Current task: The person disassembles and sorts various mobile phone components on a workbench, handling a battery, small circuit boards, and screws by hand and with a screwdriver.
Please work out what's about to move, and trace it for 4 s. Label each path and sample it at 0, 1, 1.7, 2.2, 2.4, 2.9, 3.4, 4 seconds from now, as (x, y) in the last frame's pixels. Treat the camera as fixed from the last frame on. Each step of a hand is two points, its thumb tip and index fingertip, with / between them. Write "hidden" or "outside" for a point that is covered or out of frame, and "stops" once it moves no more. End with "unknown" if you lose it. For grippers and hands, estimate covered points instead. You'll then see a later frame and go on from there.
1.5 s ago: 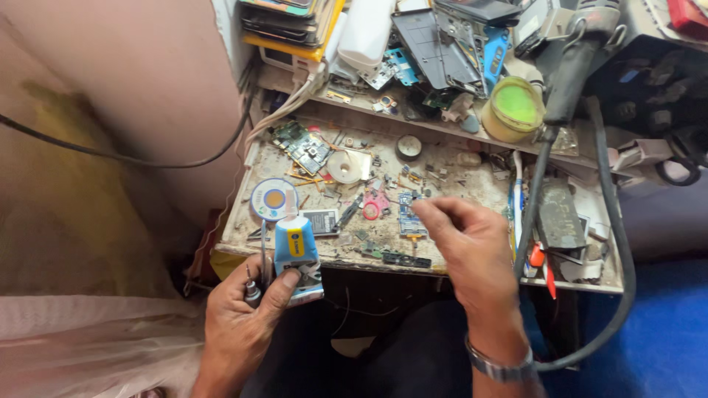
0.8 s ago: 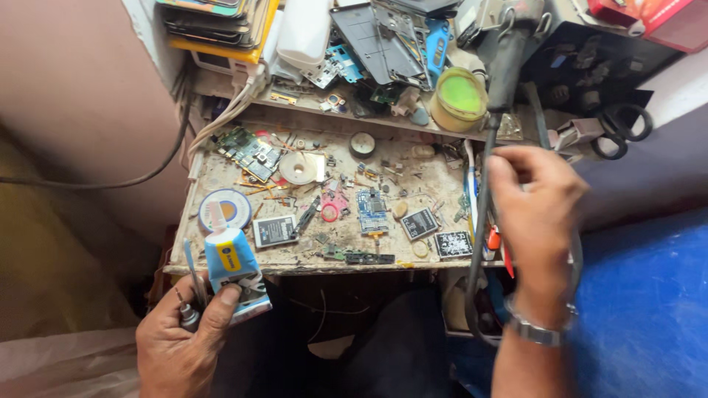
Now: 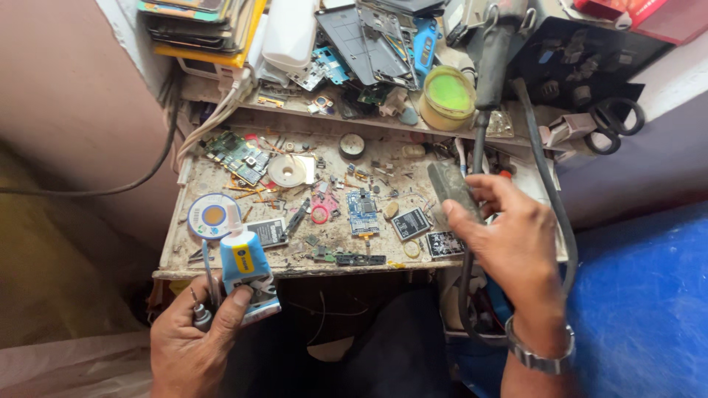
blue glue tube with cap and tweezers: (246, 273) (247, 276) (248, 275) (250, 275) (246, 276) (249, 280) (254, 285) (260, 280)
dirty grey rectangular slab: (454, 193) (421, 195) (435, 207) (440, 211) (441, 212) (411, 203) (413, 219) (413, 219)
large black Samsung battery: hidden (506, 212) (506, 212) (506, 212) (506, 212) (506, 212) (497, 224) (520, 212)
left hand: (243, 295)/(244, 274) (243, 298)/(243, 277) (244, 297)/(244, 276) (246, 297)/(248, 277) (242, 298)/(243, 278) (245, 302)/(248, 285) (251, 306)/(251, 290) (255, 303)/(255, 281)
right hand: (449, 209)/(475, 181) (408, 201)/(397, 195) (410, 243)/(410, 215) (426, 218)/(460, 196) (428, 213)/(460, 193) (398, 204)/(426, 186) (505, 203)/(504, 192) (498, 212)/(516, 197)

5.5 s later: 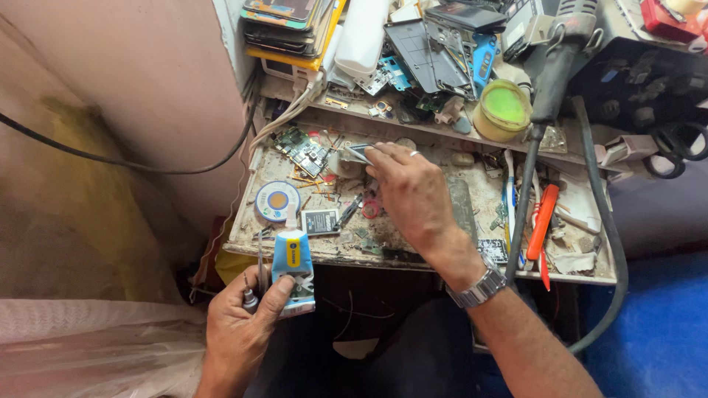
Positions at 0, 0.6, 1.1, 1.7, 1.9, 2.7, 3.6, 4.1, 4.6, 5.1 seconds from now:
blue glue tube with cap and tweezers: (293, 269) (294, 270) (306, 271) (298, 269) (304, 272) (298, 273) (300, 273) (301, 274) (300, 276) (304, 279)
large black Samsung battery: (363, 153) (438, 161) (460, 196) (451, 214) stops
silver rectangular plate: (353, 164) (367, 170) stops
bunch of red toothbrush, orange cutter and screwdriver: (542, 223) (542, 223) (542, 223) (542, 223) (554, 226) (590, 207) (639, 211) (685, 290) (672, 280) (697, 290)
crumpled off-white rag: (572, 256) (572, 256) (572, 256) hidden hidden (561, 182) (585, 185) (609, 250) (587, 262) (558, 258)
left hand: (286, 282)/(293, 280) (288, 285)/(291, 285) (299, 282)/(305, 273) (292, 284)/(294, 271) (296, 285)/(300, 272) (291, 286)/(295, 272) (293, 286)/(295, 273) (296, 286)/(299, 273) (292, 289)/(294, 279) (297, 294)/(300, 282)
right hand: (369, 166)/(369, 150) (462, 168)/(445, 148) (478, 218)/(479, 197) (572, 211)/(587, 201) (531, 222)/(560, 206) (566, 208)/(560, 221) (602, 201)/(607, 209) (629, 271)/(621, 275) (622, 267)/(621, 255) (681, 281)/(627, 261)

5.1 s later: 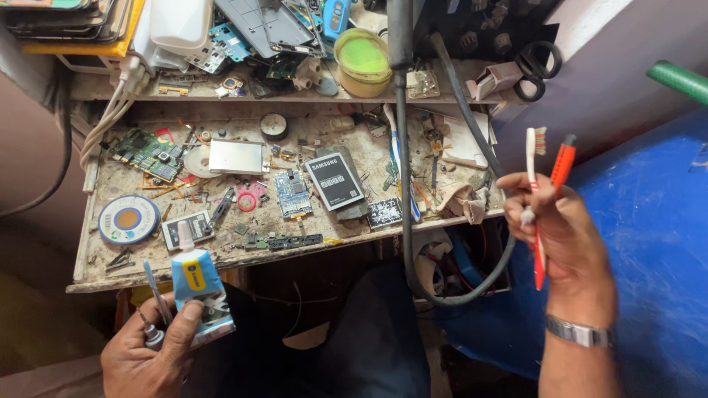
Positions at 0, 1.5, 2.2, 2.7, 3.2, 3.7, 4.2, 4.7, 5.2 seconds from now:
blue glue tube with cap and tweezers: (199, 292) (192, 296) (185, 301) (187, 304) (172, 317) (154, 322) (150, 324) (164, 320) (150, 329)
bunch of red toothbrush, orange cutter and screwdriver: (542, 199) (496, 143) (488, 145) (450, 149) (299, 139) (227, 149) (211, 145) (261, 146) (435, 108)
left hand: (192, 311)/(197, 296) (185, 312)/(190, 301) (177, 319)/(182, 305) (178, 319)/(186, 306) (165, 333)/(179, 325) (147, 338)/(162, 334) (142, 338)/(158, 338) (157, 337)/(165, 325) (144, 346)/(143, 335)
right hand: (538, 192)/(500, 186) (460, 144)/(461, 149) (449, 148)/(453, 155) (415, 160)/(421, 169) (270, 165)/(292, 176) (204, 177)/(232, 187) (190, 176)/(222, 177) (239, 176)/(250, 173) (399, 127)/(396, 120)

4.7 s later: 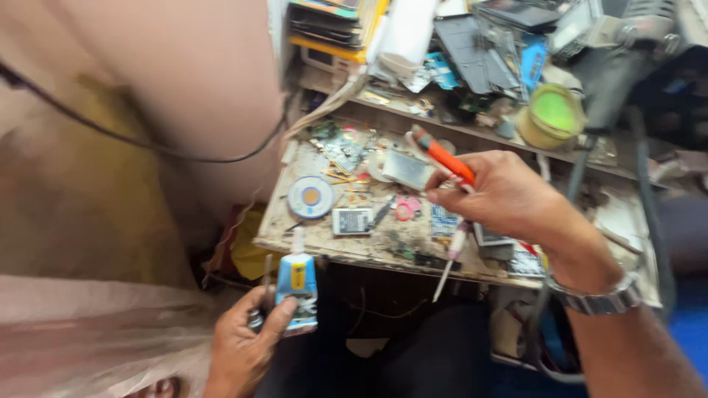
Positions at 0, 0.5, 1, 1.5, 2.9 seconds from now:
blue glue tube with cap and tweezers: (297, 292) (258, 289) (268, 290) (275, 287) (264, 296)
bunch of red toothbrush, orange cutter and screwdriver: (460, 177) (661, 200) (611, 216) (681, 226) (693, 254)
left hand: (290, 305)/(294, 296) (251, 302)/(249, 292) (258, 297)/(255, 291) (267, 295)/(268, 285) (253, 302)/(252, 294)
right hand: (428, 196)/(430, 195) (609, 204)/(600, 194) (594, 222)/(604, 215) (634, 215)/(627, 218) (654, 240)/(639, 246)

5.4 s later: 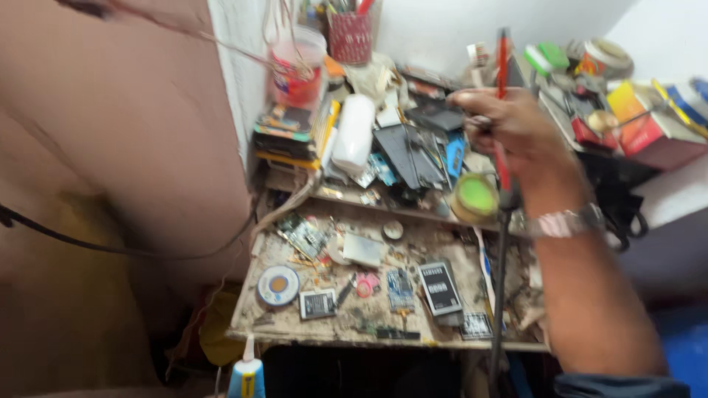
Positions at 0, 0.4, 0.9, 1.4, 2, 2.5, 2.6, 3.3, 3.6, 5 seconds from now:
blue glue tube with cap and tweezers: (247, 383) outside outside outside outside outside outside outside stops
dirty grey rectangular slab: (449, 318) (449, 318) (449, 318) (449, 318) (449, 318) (434, 309) stops
bunch of red toothbrush, orange cutter and screwdriver: (498, 111) (625, 315) outside outside outside (512, 355) (527, 355) (524, 341) (584, 342) (519, 332)
left hand: (240, 388)/(238, 383) outside outside outside outside outside outside outside stops
right hand: (463, 95)/(458, 104) (604, 255)/(562, 273) (588, 322)/(549, 329) (462, 366)/(438, 367) (518, 325)/(520, 319) (448, 298)/(461, 297) (461, 294)/(470, 295) (458, 304)/(474, 304) (504, 290)/(498, 279) (428, 306)/(449, 273)

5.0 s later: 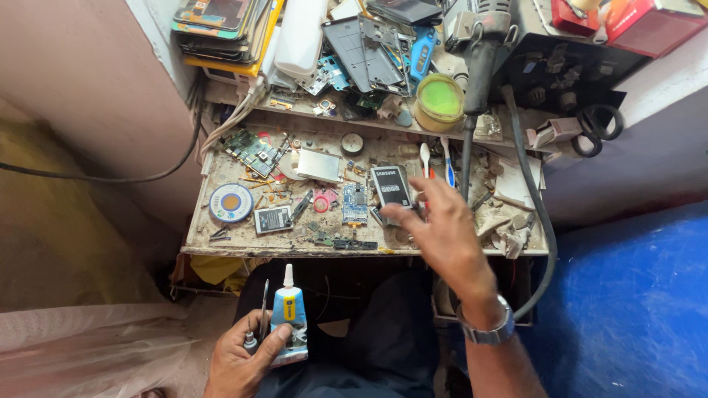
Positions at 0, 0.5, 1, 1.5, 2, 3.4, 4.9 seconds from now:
dirty grey rectangular slab: (398, 207) (403, 204) (499, 213) (489, 226) stops
large black Samsung battery: (391, 188) (398, 183) (497, 194) (482, 199) stops
small black phone battery: (378, 216) (378, 216) (378, 216) (378, 216) (460, 193) (469, 209) (469, 209)
right hand: (389, 211)/(415, 179) (390, 201)/(410, 172) (479, 210)/(506, 184) (379, 230)/(410, 204) (449, 211)/(480, 185) (397, 209)/(404, 204) (389, 197)/(392, 181)

